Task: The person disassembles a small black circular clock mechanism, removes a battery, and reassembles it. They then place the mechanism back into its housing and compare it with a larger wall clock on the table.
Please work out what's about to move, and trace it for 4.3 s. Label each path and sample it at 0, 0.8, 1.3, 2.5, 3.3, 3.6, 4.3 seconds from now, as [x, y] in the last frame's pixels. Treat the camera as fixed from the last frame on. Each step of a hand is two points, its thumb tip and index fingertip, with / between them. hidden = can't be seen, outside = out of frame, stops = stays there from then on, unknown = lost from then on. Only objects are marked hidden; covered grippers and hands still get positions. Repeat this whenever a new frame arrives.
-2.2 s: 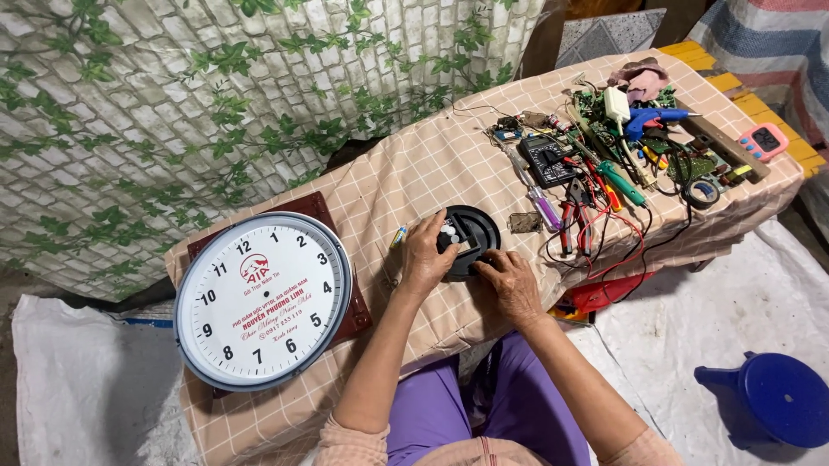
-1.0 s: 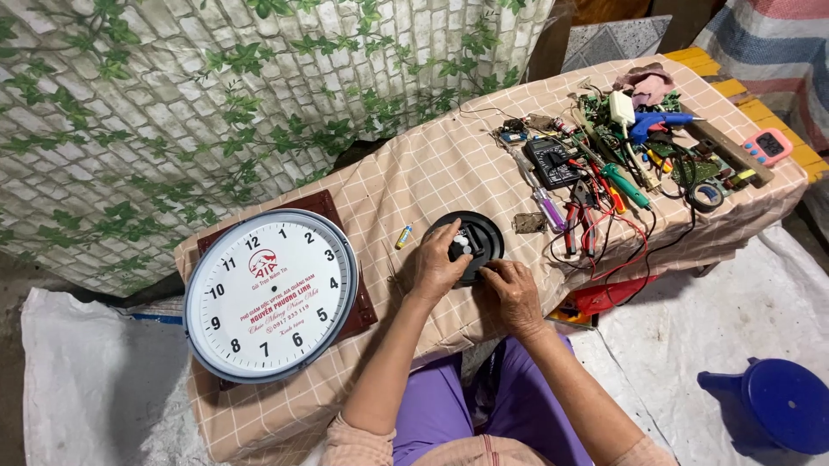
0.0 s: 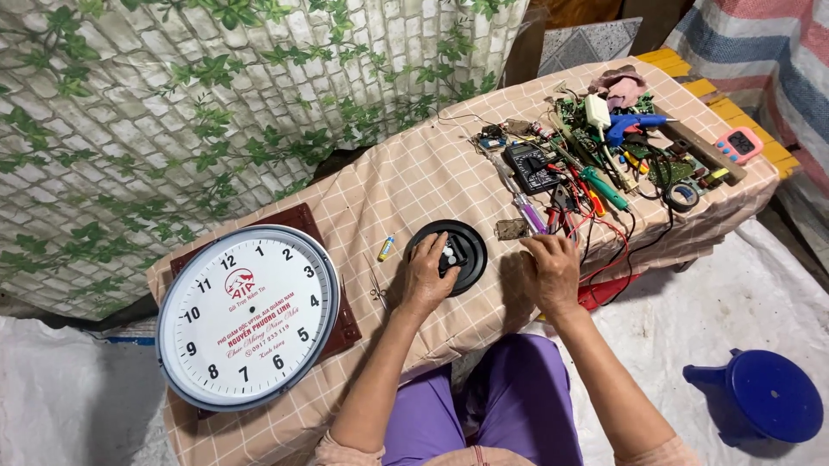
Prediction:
small translucent plastic cover: [510, 229] [483, 243] [464, 253] [451, 263] [452, 249] [442, 249] [444, 252]
left hand: [456, 270]/[446, 233] [452, 275]/[432, 236] [465, 266]/[457, 240] [442, 262]/[431, 253] [443, 273]/[430, 225] [435, 271]/[428, 224] [435, 253]/[430, 225]
right hand: [522, 254]/[520, 241] [502, 227]/[503, 226] [474, 253]/[475, 241] [450, 278]/[455, 251] [453, 266]/[467, 244] [444, 265]/[456, 244] [441, 267]/[452, 245]

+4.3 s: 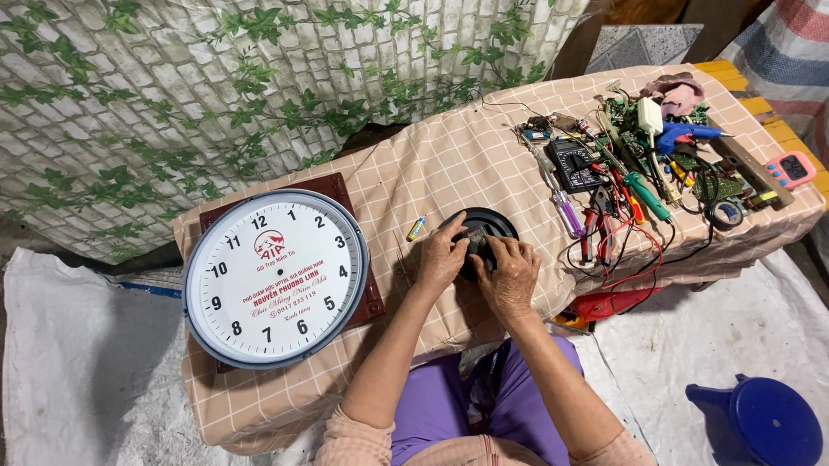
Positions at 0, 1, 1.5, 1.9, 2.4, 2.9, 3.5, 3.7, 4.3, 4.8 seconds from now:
small translucent plastic cover: [478, 243] [482, 241] [482, 242] [483, 242] [484, 248] [483, 255] stops
left hand: [466, 243]/[464, 214] [469, 235]/[471, 227] [473, 234]/[471, 228] [473, 236]/[470, 232] [478, 242]/[471, 227] [478, 247]/[474, 230] [476, 250]/[475, 226] [472, 249]/[472, 226] [468, 247]/[471, 227] [480, 254]/[478, 232]
right hand: [471, 258]/[486, 237] [472, 260]/[496, 236] [475, 262]/[495, 236] [480, 264]/[496, 232] [496, 264]/[510, 234] [500, 259]/[507, 238] [503, 259]/[504, 247] [502, 260]/[501, 251] [501, 261]/[498, 255] [502, 262]/[499, 258]

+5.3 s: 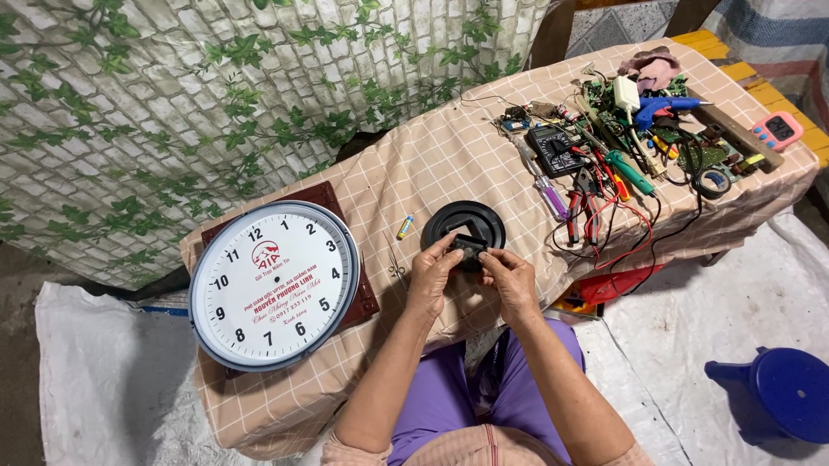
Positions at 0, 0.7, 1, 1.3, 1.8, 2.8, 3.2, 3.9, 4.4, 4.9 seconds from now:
left hand: [462, 256]/[452, 233] [460, 251]/[457, 233] [464, 253]/[459, 233] [464, 255]/[459, 236] [462, 258]/[458, 240] [461, 256]/[452, 241] [449, 247]/[448, 229] [454, 240]/[455, 223] stops
right hand: [482, 255]/[484, 254] [496, 249]/[492, 251] [500, 248]/[496, 251] [499, 250]/[495, 253] [501, 253]/[497, 256] [485, 253]/[485, 255] [495, 245]/[484, 249] [469, 259]/[469, 249] [460, 264]/[467, 256] [460, 266]/[465, 255]

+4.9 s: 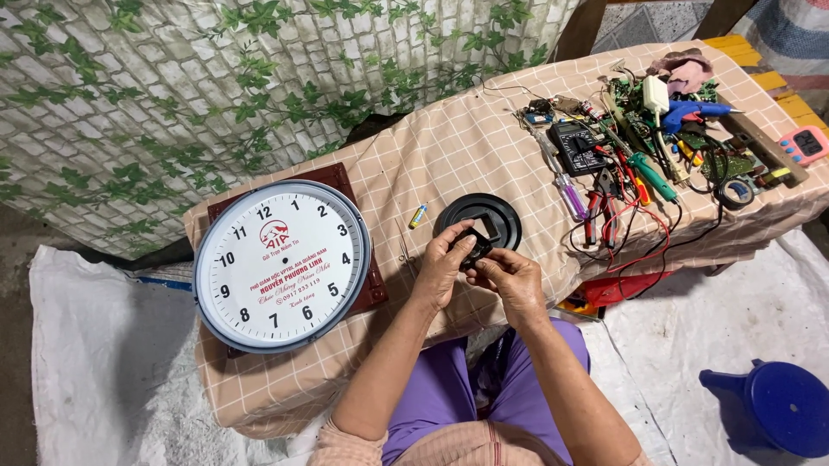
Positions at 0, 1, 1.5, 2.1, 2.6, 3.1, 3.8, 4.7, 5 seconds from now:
small black square clock movement: [475, 247] [475, 246] [476, 243] [472, 243] [480, 254] [476, 247] [494, 263] [499, 271] [500, 272]
small translucent plastic cover: hidden hidden [476, 246] [472, 246] [480, 257] [475, 246] [493, 261] hidden hidden
left hand: [471, 236]/[469, 223] [485, 239]/[475, 218] [474, 232]/[470, 218] [468, 236]/[455, 234] [474, 237]/[476, 233] [468, 235]/[464, 237] [491, 274]/[480, 250] [487, 266]/[481, 266] [487, 270]/[482, 269]
right hand: [475, 262]/[480, 251] [485, 254]/[488, 256] [495, 246]/[494, 231] [486, 244]/[491, 231] [490, 236]/[486, 232] [505, 246]/[494, 242] [509, 252]/[503, 242] [512, 251]/[503, 250] [511, 251]/[503, 251]

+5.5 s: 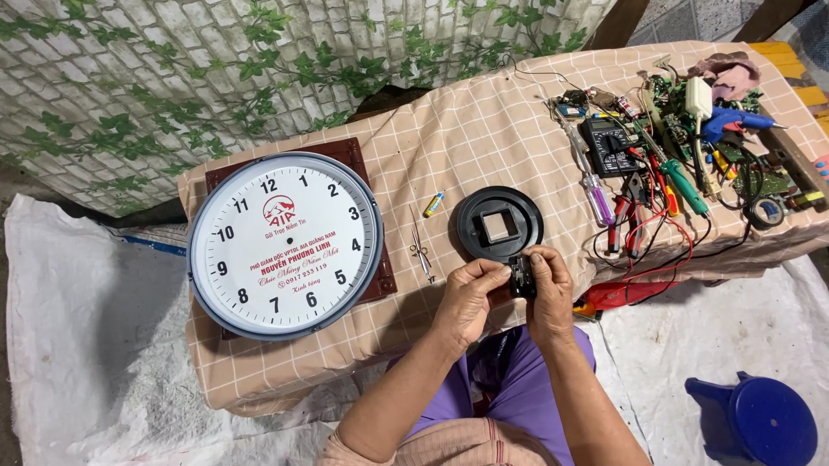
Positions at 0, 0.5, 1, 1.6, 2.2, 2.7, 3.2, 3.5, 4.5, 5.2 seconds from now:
small black square clock movement: [521, 276] [515, 271] [506, 267] [504, 252] [511, 255] [515, 264] [510, 233] [508, 223] [508, 224] [500, 233]
left hand: [509, 270]/[504, 267] [520, 273]/[513, 265] [508, 269]/[501, 258] [519, 261]/[509, 247] [517, 267]/[514, 248] [513, 268]/[517, 251] [515, 238]/[512, 211] [516, 228]/[504, 202] [510, 222]/[507, 191] [499, 232]/[502, 195]
right hand: [534, 252]/[528, 252] [528, 255]/[522, 252] [516, 259]/[510, 246] [525, 248]/[519, 235] [530, 258]/[528, 241] [524, 264]/[528, 252] [516, 238]/[526, 222] [522, 232]/[536, 222] [514, 239]/[526, 228] [511, 240]/[515, 236]

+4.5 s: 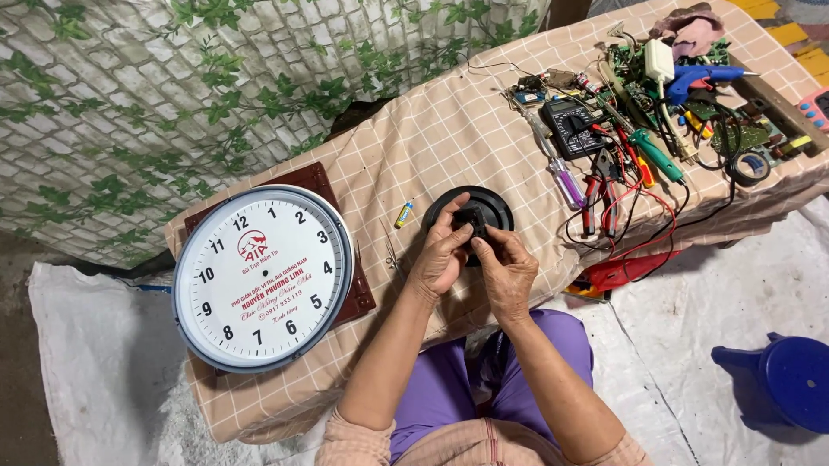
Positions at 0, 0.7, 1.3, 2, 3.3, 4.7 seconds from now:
left hand: [469, 226]/[464, 194] [461, 237]/[461, 199] [462, 236]/[466, 208] stops

